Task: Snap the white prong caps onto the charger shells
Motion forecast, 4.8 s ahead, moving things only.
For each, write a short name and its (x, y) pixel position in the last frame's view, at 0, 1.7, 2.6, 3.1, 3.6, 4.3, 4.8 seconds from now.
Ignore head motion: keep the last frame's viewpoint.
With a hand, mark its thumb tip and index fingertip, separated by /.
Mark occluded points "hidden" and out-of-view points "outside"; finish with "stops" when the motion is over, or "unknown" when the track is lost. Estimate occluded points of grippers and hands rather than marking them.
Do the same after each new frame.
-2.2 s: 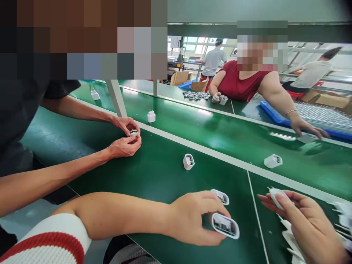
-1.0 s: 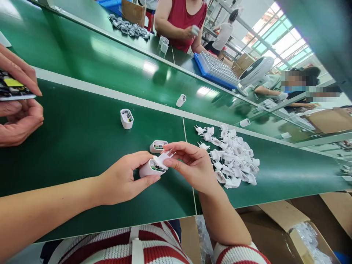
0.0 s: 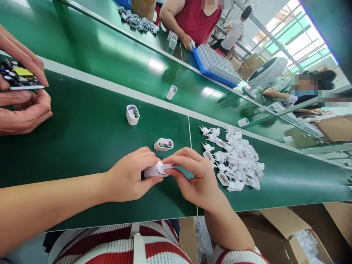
white charger shell: (153, 171) (143, 180) (166, 166) (32, 17) (11, 8) (11, 8) hidden
white prong cap: (164, 168) (148, 186) (193, 167) (24, 1) outside outside hidden
white charger shell: (172, 92) (172, 92) (172, 92) (172, 92) (65, 20) (159, 173) (158, 168)
white prong cap: hidden hidden hidden hidden hidden (268, 133) (190, 165)
left hand: (160, 177)/(162, 174) (155, 188)/(145, 177) (171, 166)/(174, 147) (78, 42)/(70, 35) (101, 59)/(84, 39) (163, 182)/(172, 168) (161, 176)/(162, 166)
right hand: (171, 168)/(162, 164) (155, 176)/(144, 176) (172, 156)/(172, 145) unknown

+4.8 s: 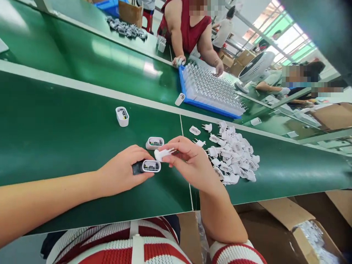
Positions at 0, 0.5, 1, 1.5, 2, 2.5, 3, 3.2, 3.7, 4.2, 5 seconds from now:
white charger shell: (150, 166) (146, 166) (146, 167) (144, 167) (138, 170) (72, 58) (36, 42) (36, 42) (36, 42) (36, 42) hidden
white prong cap: (162, 154) (143, 165) (142, 166) (141, 167) (142, 166) (69, 50) (22, 22) (22, 22) (22, 22) (22, 22) hidden
white prong cap: hidden hidden hidden hidden hidden (193, 131) (192, 127) (188, 128) (189, 131) (183, 138) (159, 145)
white charger shell: (180, 99) (180, 99) (180, 99) (180, 99) (180, 99) (180, 99) (180, 99) (117, 76) (99, 123) stops
left hand: (152, 173)/(154, 163) (151, 172)/(154, 168) (151, 172)/(152, 169) (150, 173)/(151, 170) (151, 170)/(154, 159) (90, 71)/(76, 60) (125, 84)/(110, 68) (124, 82)/(118, 75) (106, 130)/(104, 112) (162, 153)/(159, 142) (160, 154)/(157, 149)
right hand: (162, 157)/(158, 151) (154, 166)/(147, 162) (155, 167)/(148, 162) (155, 164)/(149, 164) (164, 159)/(169, 136) (193, 135)/(192, 129) (186, 130)/(189, 124) (185, 131)/(186, 124) (191, 129)/(190, 128) (186, 138)/(183, 133) (162, 146)/(163, 140)

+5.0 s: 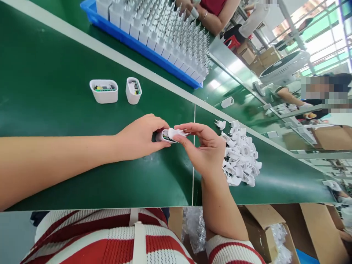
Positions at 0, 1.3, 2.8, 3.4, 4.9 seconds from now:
white charger shell: (167, 136) (150, 144) (201, 41) hidden hidden
white charger shell: (133, 90) (133, 90) (133, 90) (133, 90) (162, 132)
white prong cap: hidden hidden hidden (217, 125) (160, 110)
left hand: (171, 144)/(168, 137) (168, 144)/(165, 138) (181, 72)/(178, 58) (169, 76)/(146, 55) (165, 139)/(163, 133)
right hand: (177, 135)/(179, 129) (171, 137)/(167, 133) (208, 125)/(216, 118) (214, 130)/(212, 124) (168, 124)/(164, 107)

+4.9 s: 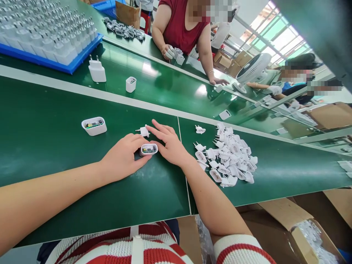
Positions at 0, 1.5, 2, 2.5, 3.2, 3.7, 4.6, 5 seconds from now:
white charger shell: (149, 150) (148, 151) (148, 151) (148, 151) (146, 154) (149, 154) (147, 158) (142, 162)
white prong cap: (144, 131) (181, 144) (179, 149) (159, 155) (145, 166) (150, 153) (148, 163) (139, 167)
white charger shell: (131, 84) hidden (88, 65) (136, 138) stops
left hand: (151, 155)/(150, 150) (126, 77)/(105, 67) (110, 69)/(92, 59) (134, 146)/(142, 127) (147, 159)/(149, 153) (148, 157)/(149, 154) (148, 160)/(150, 157) (150, 161)/(151, 157)
right hand: (154, 141)/(147, 128) (174, 142)/(170, 128) (172, 143)/(166, 133) (162, 145)/(158, 141) (152, 149)/(146, 147) (158, 143)/(151, 136) (155, 147)/(148, 146) (152, 152)/(145, 149)

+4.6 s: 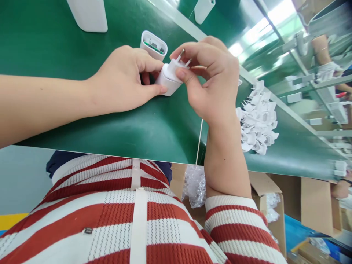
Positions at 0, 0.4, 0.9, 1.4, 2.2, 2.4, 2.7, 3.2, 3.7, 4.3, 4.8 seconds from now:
white charger shell: (168, 81) (161, 77) (152, 66) hidden hidden hidden hidden hidden hidden hidden hidden
white prong cap: (178, 70) (166, 57) (147, 19) hidden hidden hidden hidden hidden hidden hidden hidden
white charger shell: (204, 10) (204, 10) (204, 10) (204, 10) outside outside (195, 93) (177, 92) (171, 91) (168, 89) (167, 88)
white prong cap: hidden hidden hidden hidden (259, 51) outside hidden (234, 33) (191, 63) (183, 67) (182, 66)
left hand: (164, 93)/(167, 89) (168, 92)/(169, 89) (165, 87)/(166, 92) (171, 17)/outside outside unknown
right hand: (181, 70)/(171, 63) (176, 76)/(165, 70) (180, 76)/(163, 70) (224, 73)/(239, 51) (233, 59)/(229, 55) (273, 29)/(246, 31) (273, 27)/(245, 30) (203, 72)/(201, 65) (190, 87)/(184, 84) (192, 88)/(180, 88) (181, 87)/(173, 85)

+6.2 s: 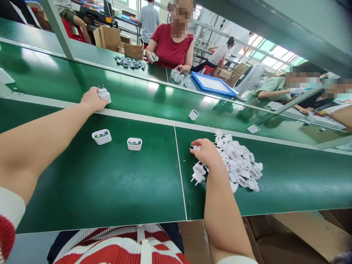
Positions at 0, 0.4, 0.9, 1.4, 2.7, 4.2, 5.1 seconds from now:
white charger shell: (134, 144) (135, 144) (150, 157) (149, 157) (145, 159) (113, 111) (76, 92)
white charger shell: (105, 98) (96, 102) (96, 102) (96, 102) (96, 102) (96, 102) hidden
white prong cap: (102, 92) (92, 96) (92, 96) (92, 96) (92, 96) (92, 96) hidden
white prong cap: (196, 148) (175, 144) (160, 153) (152, 154) (141, 157) (115, 104) (73, 83)
white charger shell: (194, 114) (194, 114) (194, 114) (194, 114) (194, 114) (194, 114) (116, 97)
white prong cap: hidden hidden hidden hidden hidden (198, 178) (193, 158)
left hand: (122, 101)/(102, 93) (141, 154)/(140, 137) (151, 164)/(151, 157) (151, 164)/(152, 159) (150, 164)/(149, 163) (118, 114)/(117, 107) (125, 98)/(120, 94)
right hand: (192, 149)/(191, 145) (177, 139)/(172, 137) (162, 149)/(161, 148) (157, 150)/(160, 146) (152, 155)/(144, 153) (190, 181)/(202, 159) (193, 160)/(191, 155)

